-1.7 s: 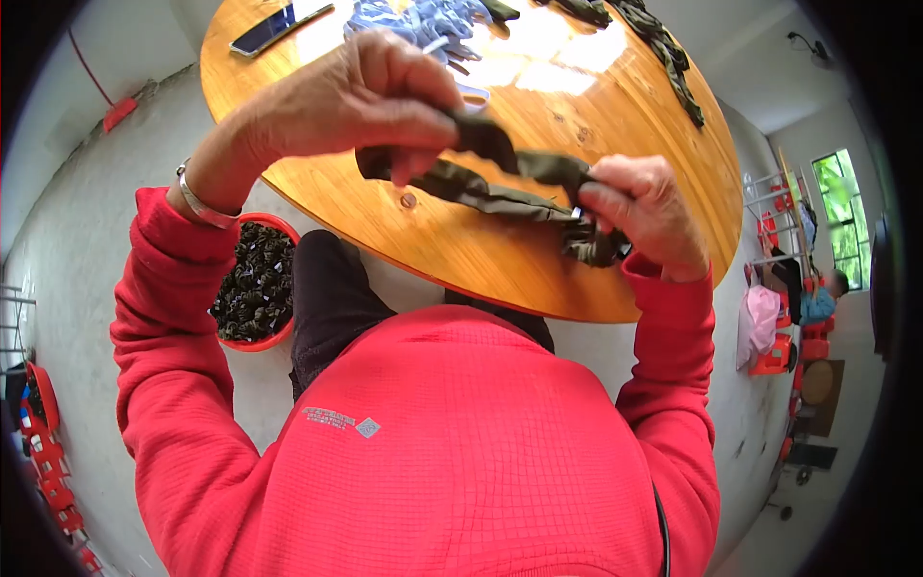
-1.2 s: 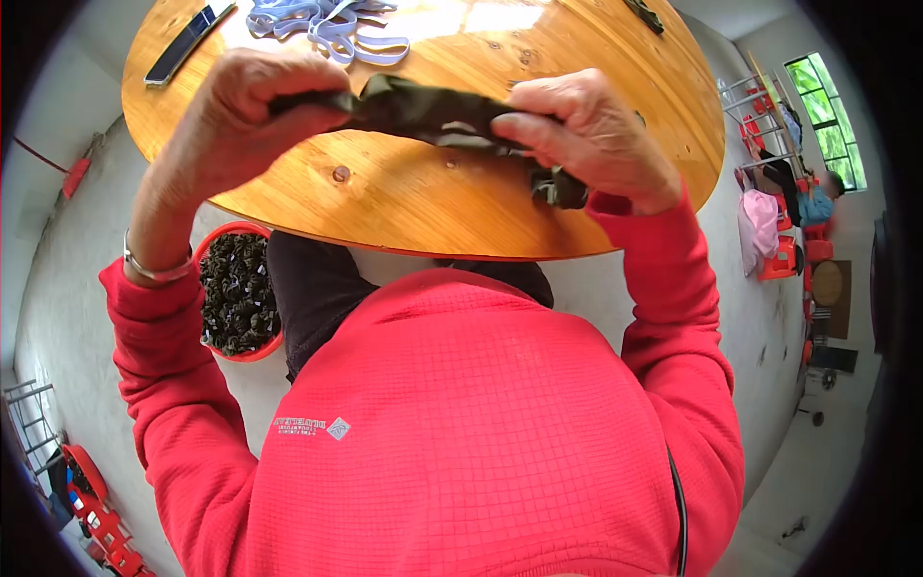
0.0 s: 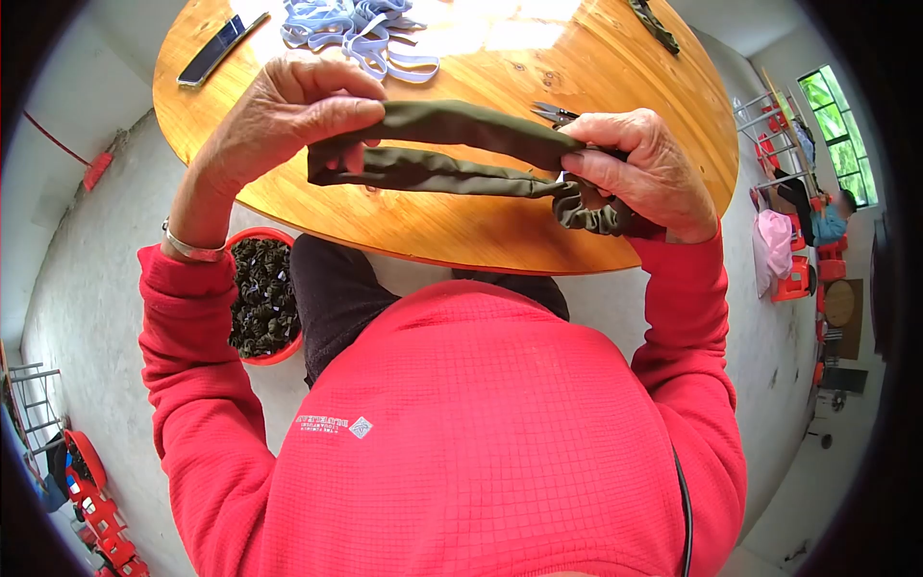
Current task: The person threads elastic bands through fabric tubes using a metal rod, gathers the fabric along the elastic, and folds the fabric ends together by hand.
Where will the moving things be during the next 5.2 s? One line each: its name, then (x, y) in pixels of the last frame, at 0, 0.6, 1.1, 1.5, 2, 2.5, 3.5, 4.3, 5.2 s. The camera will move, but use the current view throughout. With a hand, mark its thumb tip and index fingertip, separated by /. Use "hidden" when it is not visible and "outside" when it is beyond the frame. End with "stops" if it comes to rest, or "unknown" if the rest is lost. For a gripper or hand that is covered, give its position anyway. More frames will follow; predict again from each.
olive green fabric tube loop: (469, 151) (485, 156) (493, 173) (497, 114) (456, 142) (470, 160) (459, 167) (473, 79) (477, 148)
bunch of olive scrunchies on elastic with binder clip: hidden hidden (612, 154) (561, 156) (479, 164) (441, 176) stops
left hand: (373, 115)/(388, 106) (407, 134)/(418, 114) (468, 152)/(477, 143) (336, 40)/(404, 26) (356, 104)/(374, 110) (390, 116)/(404, 116) (343, 148)/(338, 140) outside (437, 118)/(439, 112)
right hand: (566, 165)/(556, 162) (550, 170)/(539, 144) (492, 167)/(465, 138) (556, 115)/(523, 84) (559, 150)/(527, 134) (566, 165)/(534, 143) (545, 172)/(537, 164) outside (510, 133)/(500, 117)

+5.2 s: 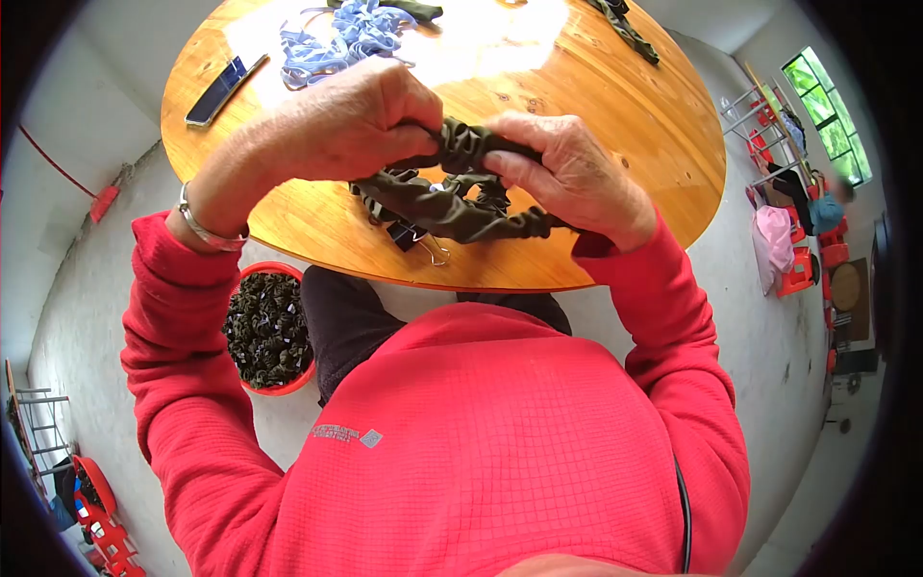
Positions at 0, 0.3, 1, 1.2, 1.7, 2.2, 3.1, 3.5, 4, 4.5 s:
olive green fabric tube loop: (464, 176) (465, 167) (459, 209) (467, 212) (483, 223) (480, 234) (479, 167) (447, 118) (425, 118) (431, 142)
left hand: (427, 151)/(429, 145) (408, 131)/(427, 137) (427, 174)/(425, 174) (440, 183)/(437, 186) (434, 194)/(437, 203) (428, 212)/(429, 212) (406, 103)/(464, 163) (418, 86)/(431, 88) (393, 111)/(398, 99) (420, 134)/(423, 129)
right hand: (493, 159)/(483, 146) (526, 148)/(511, 139) (490, 189)/(480, 173) (489, 189)/(476, 166) (547, 190)/(540, 189) (539, 216)/(530, 209) (514, 122)/(513, 145) (508, 99)/(512, 111) (471, 114)/(472, 113) (449, 143)/(450, 129)

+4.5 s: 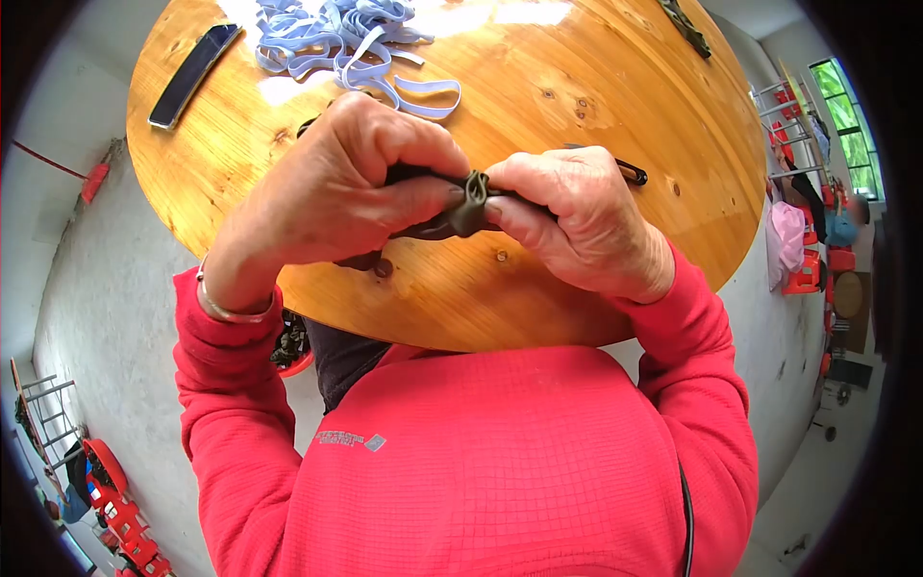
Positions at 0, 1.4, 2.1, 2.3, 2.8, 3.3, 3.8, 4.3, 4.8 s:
olive green fabric tube loop: (469, 205) (480, 248) (463, 256) (447, 256) (442, 256) (456, 266) (458, 264) (454, 277) (454, 277)
left hand: (452, 194)/(458, 186) (455, 243)/(448, 230) (438, 260)/(437, 237) (415, 278)/(424, 231) (413, 233)/(417, 224) (421, 258)/(424, 245) (422, 261)/(436, 220) (398, 282)/(415, 267) (412, 288)/(414, 275)
right hand: (493, 203)/(497, 182) (511, 240)/(496, 221) (481, 247)/(471, 229) (487, 251)/(486, 238) (481, 251)/(490, 240) (491, 257)/(493, 247) (490, 257)/(466, 230) (507, 294)/(493, 283) (501, 296)/(487, 283)

